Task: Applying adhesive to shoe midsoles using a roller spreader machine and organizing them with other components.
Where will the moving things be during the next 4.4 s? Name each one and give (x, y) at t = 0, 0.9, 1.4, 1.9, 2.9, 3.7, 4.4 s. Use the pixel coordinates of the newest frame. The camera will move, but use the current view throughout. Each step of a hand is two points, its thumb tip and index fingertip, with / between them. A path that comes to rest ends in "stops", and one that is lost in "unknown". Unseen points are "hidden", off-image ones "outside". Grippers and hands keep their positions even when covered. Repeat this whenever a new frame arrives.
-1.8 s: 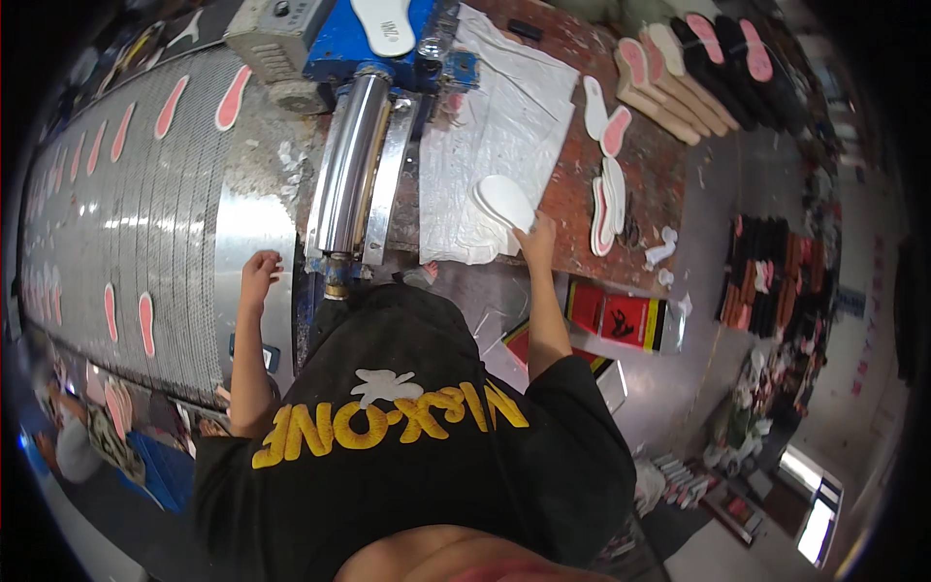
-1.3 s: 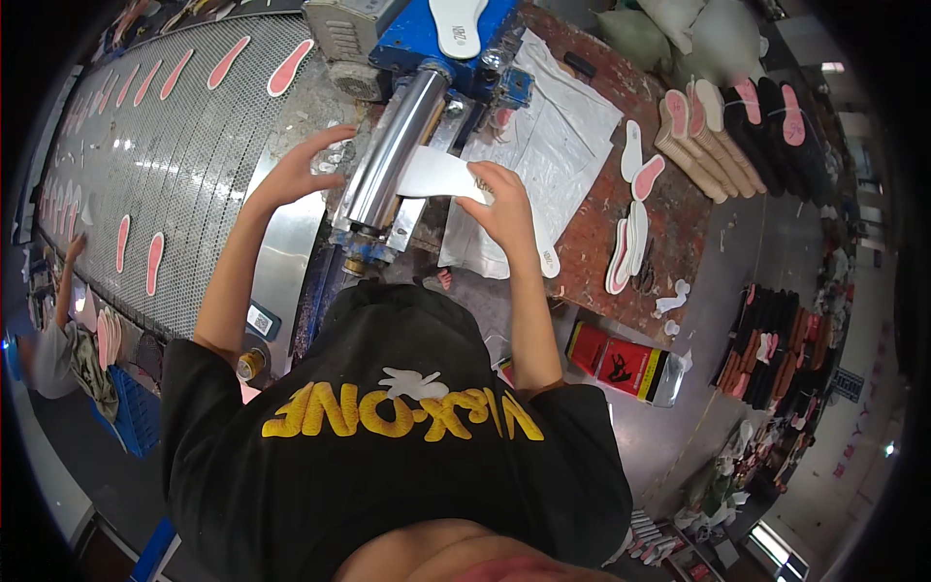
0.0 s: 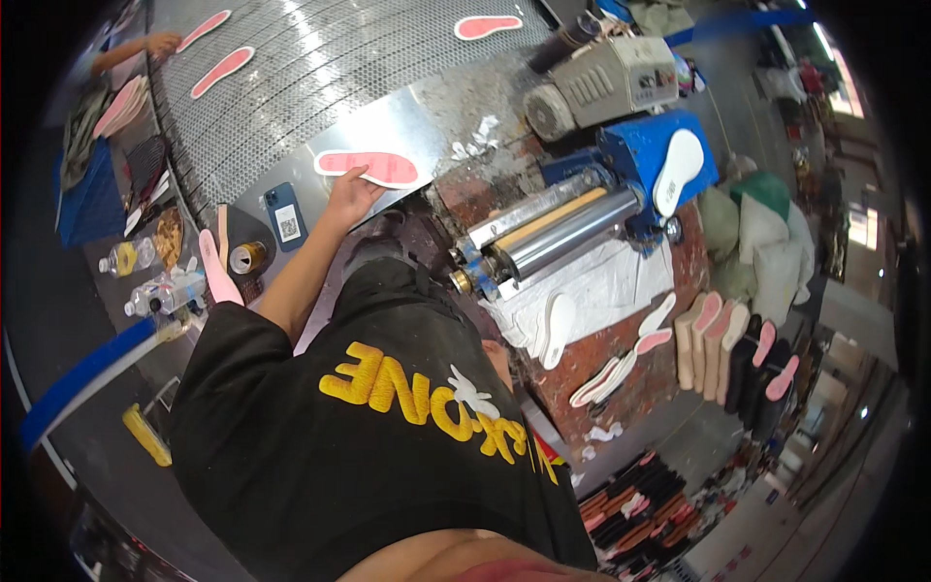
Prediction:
white and pink insole: (367, 167) (265, 109) stops
stack of white and pink insoles: hidden hidden hidden hidden (622, 214) (642, 235) (622, 209)
left hand: (364, 165)/(374, 158) (386, 231)/(386, 230) (367, 215)/(363, 213) (367, 215)/(360, 208) (378, 290)/(378, 296) (399, 272)/(400, 279) (356, 284)/(347, 292)
right hand: (479, 348)/(476, 341) (477, 330)/(474, 333) (468, 337)/(465, 341) (463, 337)/(458, 343) (599, 217)/(587, 208) (602, 252)/(630, 246) (596, 220)/(612, 231)

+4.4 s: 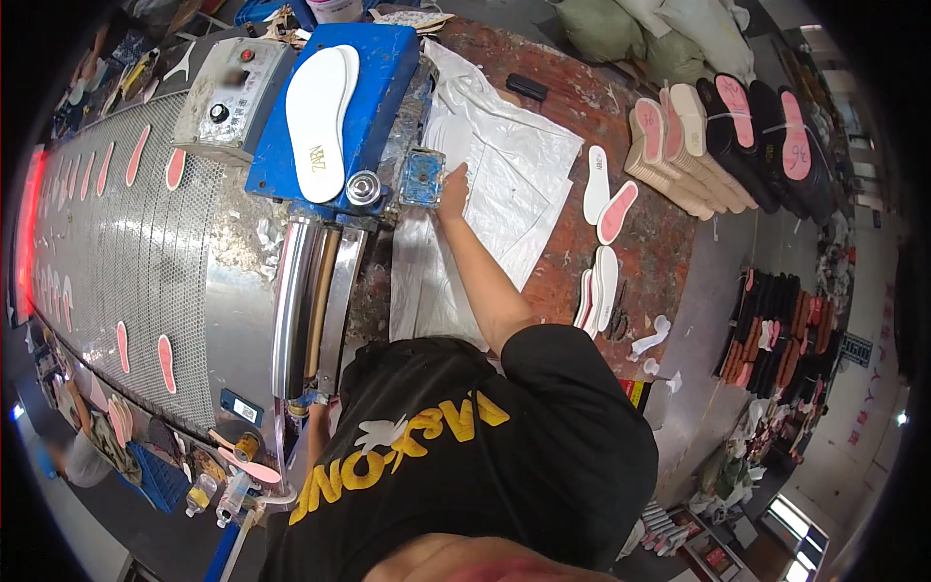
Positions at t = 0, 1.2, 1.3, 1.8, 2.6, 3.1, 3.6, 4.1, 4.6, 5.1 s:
stack of white and pink insoles: (454, 143) (532, 227) (506, 234) (333, 86) (339, 112) stops
white and pink insole: hidden hidden hidden hidden (422, 317) (307, 279) (216, 270) (209, 272) (232, 155) (216, 140)
left hand: (334, 390)/(334, 399) (287, 357)/(291, 359) (270, 352)/(275, 353) (280, 341)/(277, 339) (260, 314)/(266, 292) (261, 309)/(262, 271) (193, 298)/(214, 288) (184, 299)/(202, 293) (201, 177)/(220, 175) (210, 234)/(222, 235)
right hand: (442, 178)/(471, 169) (513, 281)/(508, 230) (486, 313)/(487, 238) (329, 126)/(377, 85) (439, 364)/(445, 326) (417, 362)/(430, 336) (439, 392)/(436, 387) (421, 398)/(418, 396) (413, 421)/(414, 416) (477, 350)/(493, 340)

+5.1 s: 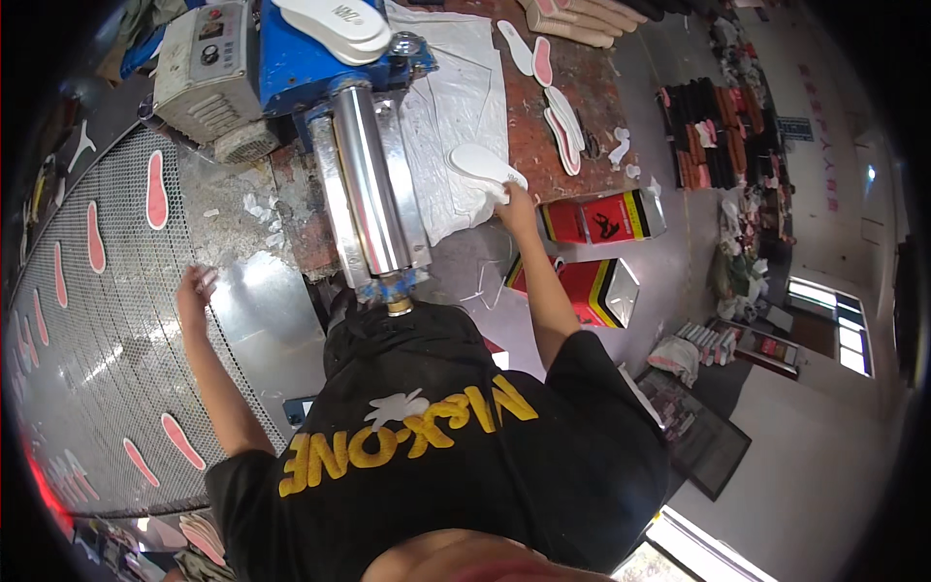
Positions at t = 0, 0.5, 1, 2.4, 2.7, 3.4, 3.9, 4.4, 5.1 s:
white and pink insole: (487, 167) (475, 163) (428, 179) (238, 368) (212, 444) stops
white and pink insole: hidden hidden hidden hidden hidden (307, 7) outside outside (345, 164)
left hand: (186, 271)/(198, 268) (301, 328)/(306, 326) (324, 253)/(299, 212) (234, 360)/(233, 343) (242, 442)/(241, 432) (291, 321)/(292, 322) (307, 312)/(291, 320) (305, 323)/(297, 329) (314, 231)/(298, 172)
right hand: (493, 203)/(500, 188) (495, 183)/(502, 159) (455, 183)/(448, 147) (460, 250)/(456, 252) (452, 244)/(447, 246) (463, 211)/(469, 218) (335, 38)/(367, 1) (439, 13)/outside (423, 152)/(411, 137)

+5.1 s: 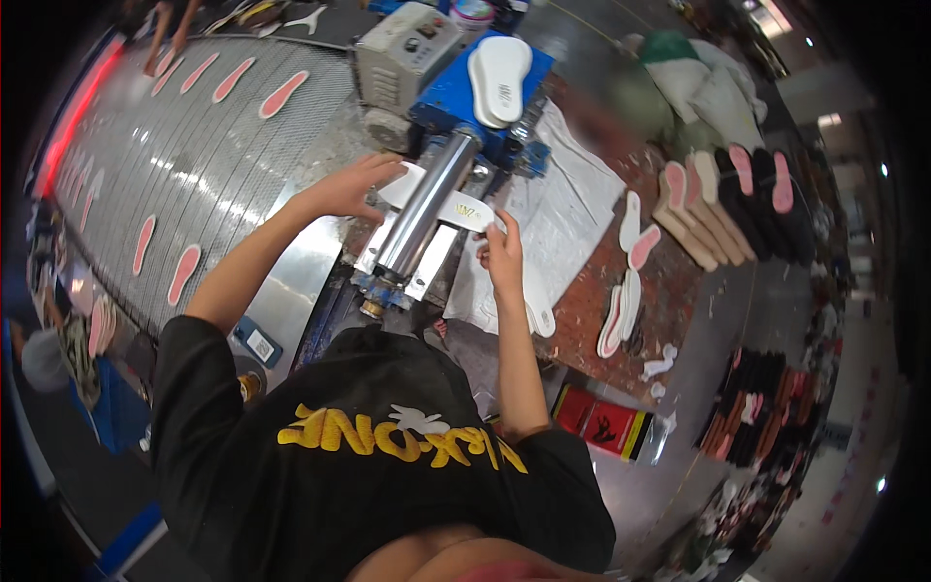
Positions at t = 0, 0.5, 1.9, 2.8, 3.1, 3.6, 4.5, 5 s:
white and pink insole: (439, 199) (342, 168) (302, 100) stops
white and pink insole: (538, 303) (538, 303) (530, 287) (492, 243) (424, 207) (351, 180) (199, 266) (199, 266)
left hand: (377, 211)/(403, 165) (307, 195)/(320, 178) (286, 161)/(287, 164) (359, 207)/(372, 181) (381, 221)/(407, 169) (337, 216)/(350, 188) (220, 302)/(227, 297) (312, 284)/(318, 282)
right hand: (492, 230)/(495, 216) (467, 367)/(463, 372) (524, 340)/(537, 331) (520, 277)/(533, 244) (473, 247)/(490, 217) (459, 367)/(458, 367) (469, 346)/(466, 348) (234, 377)/(200, 317)

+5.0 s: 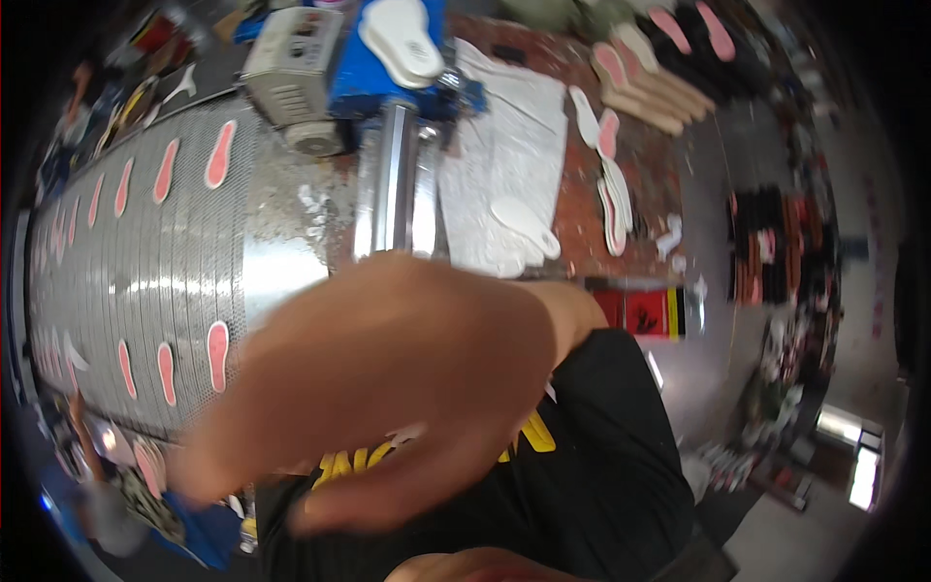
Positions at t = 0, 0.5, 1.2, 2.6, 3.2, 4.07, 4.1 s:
white and pink insole: hidden (452, 50) (391, 24) (413, 14) (399, 221) (264, 272) (261, 277)
left hand: (317, 318)/(322, 313) (320, 324)/(322, 324) (337, 316)/(328, 318) (335, 322)/(327, 313) (348, 252)/(357, 187) (251, 303)/(283, 277) (246, 307)/(279, 281)
right hand: (325, 503)/(255, 472) (637, 459)/(630, 463) (390, 57)/(434, 31) (421, 54)/(465, 39) (461, 239)/(455, 197) (508, 340)/(501, 335) (508, 336)/(501, 332)

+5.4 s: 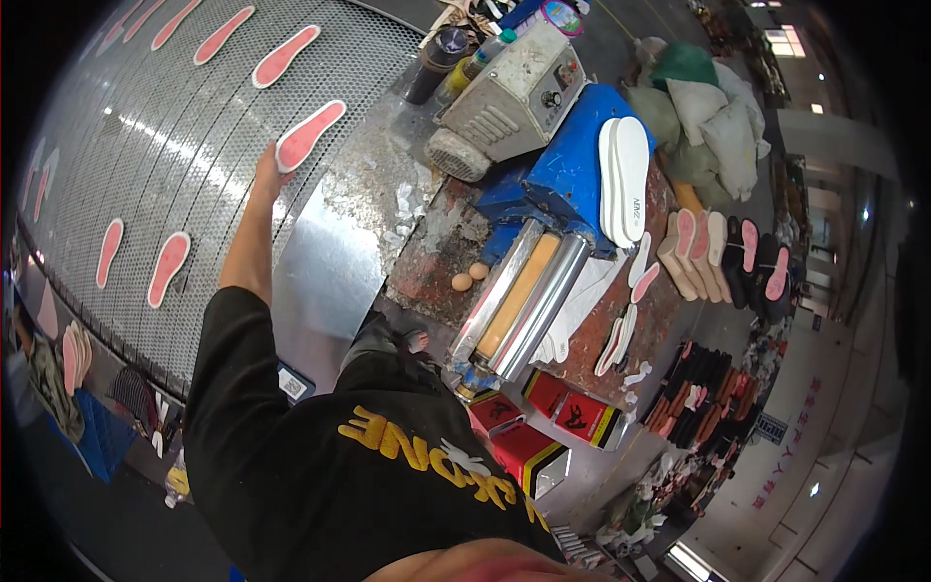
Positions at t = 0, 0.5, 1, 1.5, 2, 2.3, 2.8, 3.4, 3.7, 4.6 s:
white and pink insole: (310, 135) (369, 101) (341, 77) stops
white and pink insole: (560, 342) (560, 342) (563, 320) (555, 328) (559, 336) (529, 321) (405, 262) (329, 301) (229, 301) (214, 313)
left hand: (270, 143)/(282, 145) (348, 108)/(344, 114) (319, 216)/(324, 213) (359, 298)/(361, 298) (471, 305)/(494, 265) (470, 313)/(505, 269) (402, 287)/(405, 244) (320, 297)/(331, 279) (227, 313)/(235, 299) (351, 309)/(351, 310)
right hand: (466, 437)/(465, 427) (465, 443)/(463, 432) (553, 339)/(567, 332) (547, 339)/(565, 330) (559, 341)/(576, 319) (546, 339)/(569, 314) (484, 376)/(482, 369) (488, 373)/(481, 368) (491, 375)/(485, 370) (471, 370)/(471, 373)

